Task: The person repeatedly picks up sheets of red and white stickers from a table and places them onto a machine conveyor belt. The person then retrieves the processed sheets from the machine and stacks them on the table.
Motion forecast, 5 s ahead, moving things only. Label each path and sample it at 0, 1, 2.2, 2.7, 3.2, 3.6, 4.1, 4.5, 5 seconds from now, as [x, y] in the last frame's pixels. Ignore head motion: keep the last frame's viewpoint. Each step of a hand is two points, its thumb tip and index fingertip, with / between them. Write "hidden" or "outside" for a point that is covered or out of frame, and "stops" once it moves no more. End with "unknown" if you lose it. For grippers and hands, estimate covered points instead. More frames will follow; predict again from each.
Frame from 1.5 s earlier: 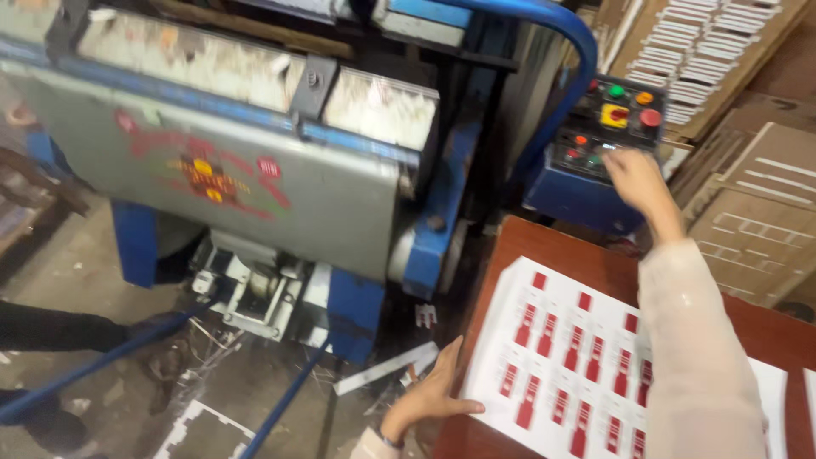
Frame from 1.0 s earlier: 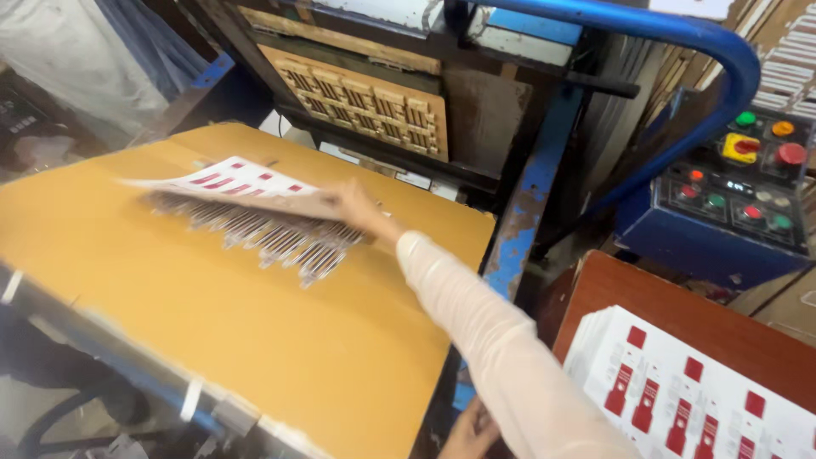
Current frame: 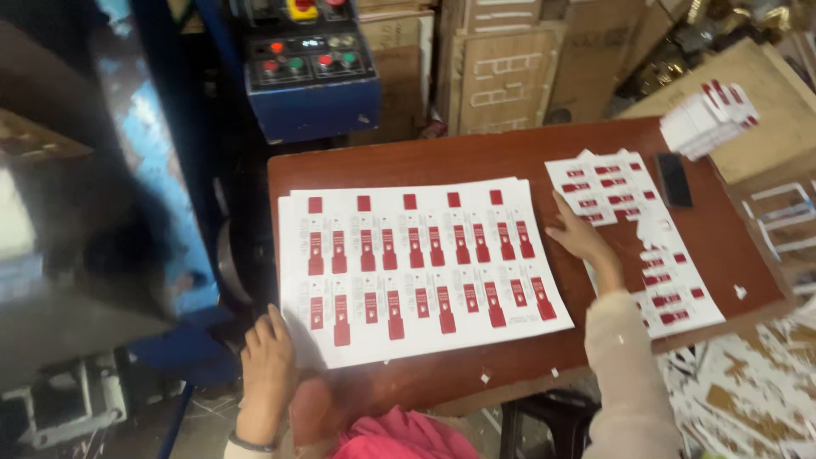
red and white printed sheet: [421, 268] [381, 227] hidden hidden hidden hidden hidden hidden hidden
red and white printed sheet: hidden hidden [380, 254] [399, 255] [362, 225] [362, 225] [362, 225] hidden hidden
red and white printed sheet: hidden hidden outside hidden hidden hidden outside [387, 235] [423, 246]
left hand: [312, 368]/[267, 306] [288, 340]/[257, 307] [283, 306]/[283, 290] [304, 340]/[288, 312] [321, 347]/[292, 305] [268, 330]/[253, 312] [178, 344]/[224, 315] [255, 300]/[271, 286] [303, 341]/[276, 300]
right hand: [550, 226]/[554, 194] [241, 41]/[239, 35] [548, 286]/[525, 278] [513, 175]/[506, 164] [458, 160]/[459, 142] [99, 127]/[89, 97] [1, 164]/outside [541, 265]/[511, 241] [532, 192]/[533, 159]

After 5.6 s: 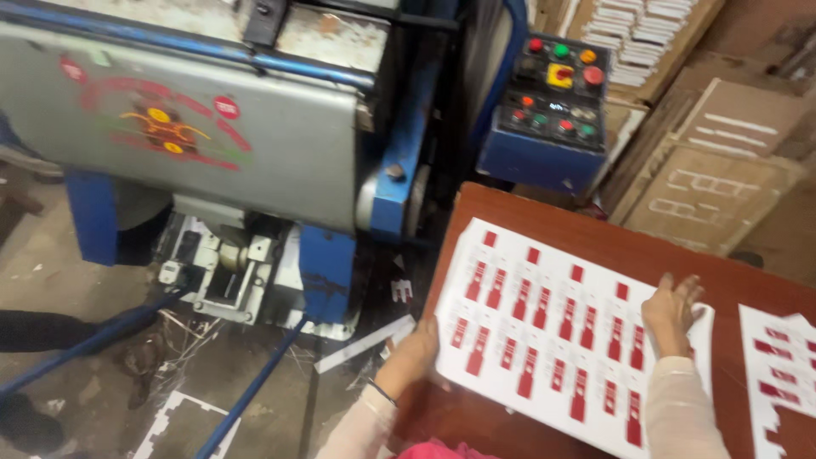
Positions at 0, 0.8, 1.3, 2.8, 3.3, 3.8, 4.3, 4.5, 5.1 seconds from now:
red and white printed sheet: hidden [82, 114] [523, 288] [572, 315] hidden hidden hidden hidden hidden
stack of red and white printed sheets: [564, 338] [564, 338] [564, 338] [564, 338] [562, 331] [558, 325] [556, 313] [568, 317] [556, 313]
left hand: [444, 380]/[429, 322] [390, 332]/[404, 329] [358, 292]/[399, 283] [459, 364]/[431, 317] [450, 351]/[431, 332] [435, 324]/[410, 292] [454, 312]/[434, 285] [438, 313]/[432, 299] [438, 316]/[421, 296]
right hand: [656, 290]/[663, 265] [206, 136]/[178, 124] [691, 371]/[684, 339] [564, 247]/[576, 216] [700, 388]/[705, 406] [723, 408]/[723, 404] [718, 424]/[713, 409] [731, 429]/[719, 409] [694, 396]/[691, 387]

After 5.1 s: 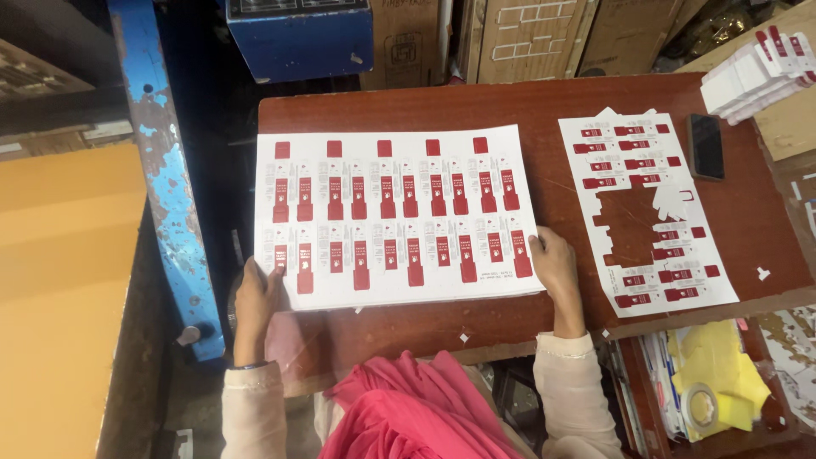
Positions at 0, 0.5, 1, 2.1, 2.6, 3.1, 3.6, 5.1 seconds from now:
stack of red and white printed sheets: [398, 214] [403, 214] [359, 174] [367, 231] [371, 215] [389, 198] [383, 216] [388, 221]
left hand: [280, 269]/[259, 256] [273, 249]/[261, 236] [219, 212]/[227, 197] [211, 264]/[196, 241] [236, 271]/[228, 253] [268, 248]/[273, 241] [270, 241]/[276, 238] [270, 294]/[260, 247]
right hand: [532, 236]/[531, 229] [521, 222]/[510, 195] [524, 202]/[512, 171] [567, 220]/[661, 173] [562, 197]/[576, 166] [539, 221]/[535, 216] [533, 226]/[529, 224] [509, 142]/[530, 107]

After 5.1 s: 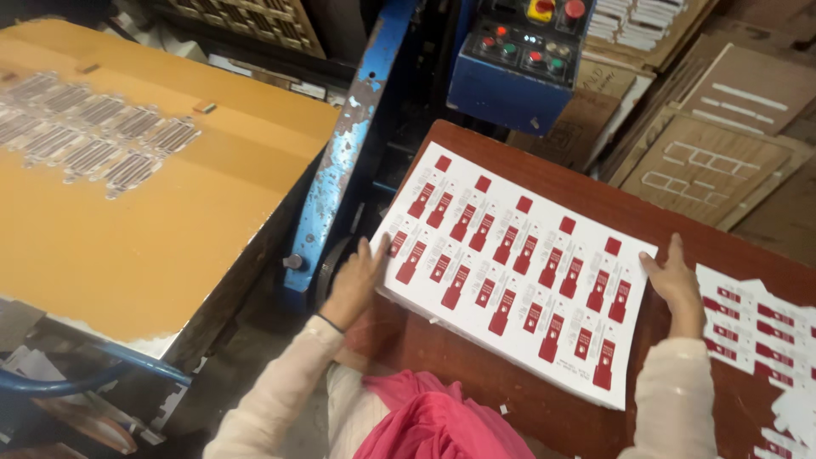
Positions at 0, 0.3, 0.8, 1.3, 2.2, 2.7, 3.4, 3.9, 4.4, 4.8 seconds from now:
stack of red and white printed sheets: [513, 270] [509, 272] [502, 256] [514, 261] stops
left hand: [365, 273]/[382, 232] [371, 269]/[381, 229] [388, 285]/[386, 228] [425, 203]/[395, 181] [416, 189]/[396, 191] [415, 188]/[395, 190] [408, 197]/[391, 197] [412, 199]/[389, 189] [462, 176]/[452, 157] [478, 176]/[471, 179]
right hand: [638, 257]/[675, 236] [629, 246]/[633, 244] [549, 223]/[586, 208] [493, 216]/[518, 192] [507, 212]/[534, 195] [500, 209]/[531, 188] [505, 197]/[509, 185] [511, 193]/[509, 185] [506, 192]/[505, 184] [503, 193]/[503, 193]

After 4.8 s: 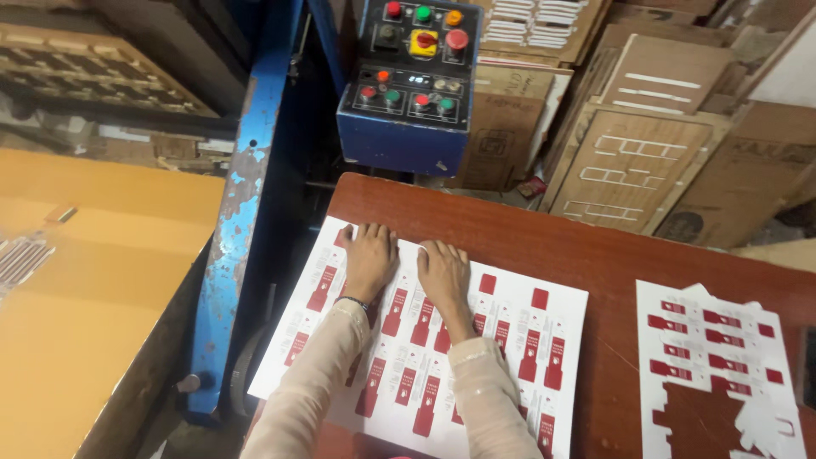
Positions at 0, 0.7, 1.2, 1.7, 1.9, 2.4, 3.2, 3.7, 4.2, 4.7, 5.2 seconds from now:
stack of red and white printed sheets: [427, 351] [427, 351] [414, 347] [427, 341] [427, 341] [427, 341] [427, 341] [457, 335] [444, 344] [434, 339] [423, 341]
left hand: [393, 237]/[388, 240] [422, 451]/[424, 449] [431, 411]/[439, 405] [434, 457]/[436, 453] outside [359, 349]/[322, 310] [353, 344]/[312, 308] [299, 356]/[309, 355] [220, 365]/[248, 350] [323, 397]/[345, 384] [316, 388]/[341, 377]
right hand: [422, 252]/[424, 250] [437, 249]/[448, 258] [437, 239]/[446, 249] [436, 252]/[453, 235] [427, 278]/[456, 251] [471, 421]/[485, 385] [594, 410]/[605, 385] outside/[598, 428] [603, 396]/[596, 374] [341, 211]/[364, 210] [324, 213]/[350, 237]

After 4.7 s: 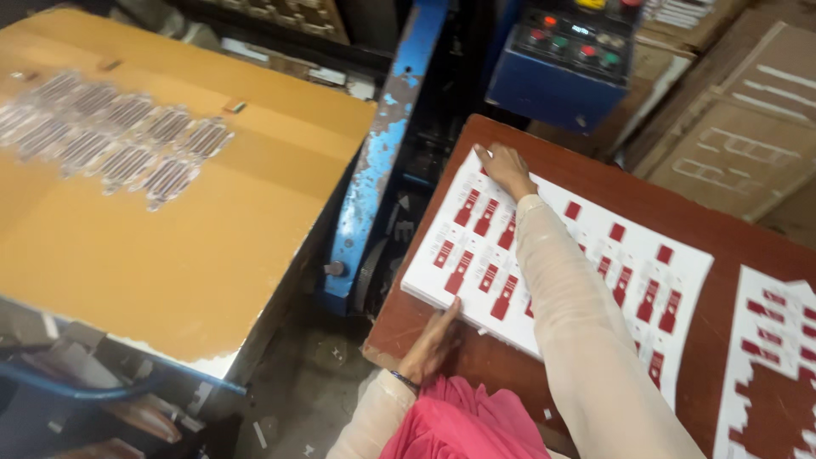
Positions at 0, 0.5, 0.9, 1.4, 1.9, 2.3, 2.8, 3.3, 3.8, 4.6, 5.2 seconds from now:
left hand: [452, 307]/[456, 305] [445, 299]/[455, 298] [446, 314]/[442, 313] [457, 314]/[457, 308] [465, 325]/[464, 317] [458, 328]/[465, 340] [434, 270]/[417, 257] [442, 279]/[427, 278] [449, 218]/[434, 219] [455, 211]/[438, 218] [431, 230]/[392, 205]
right hand: [478, 149]/[492, 153] [457, 149]/[473, 177] [458, 148]/[471, 174] [445, 150]/[457, 170] [641, 300]/[698, 289] [663, 360]/[653, 363] [661, 356]/[651, 361] [664, 347]/[656, 359] [702, 300]/[697, 309] [671, 280]/[708, 282] [578, 281]/[616, 266]

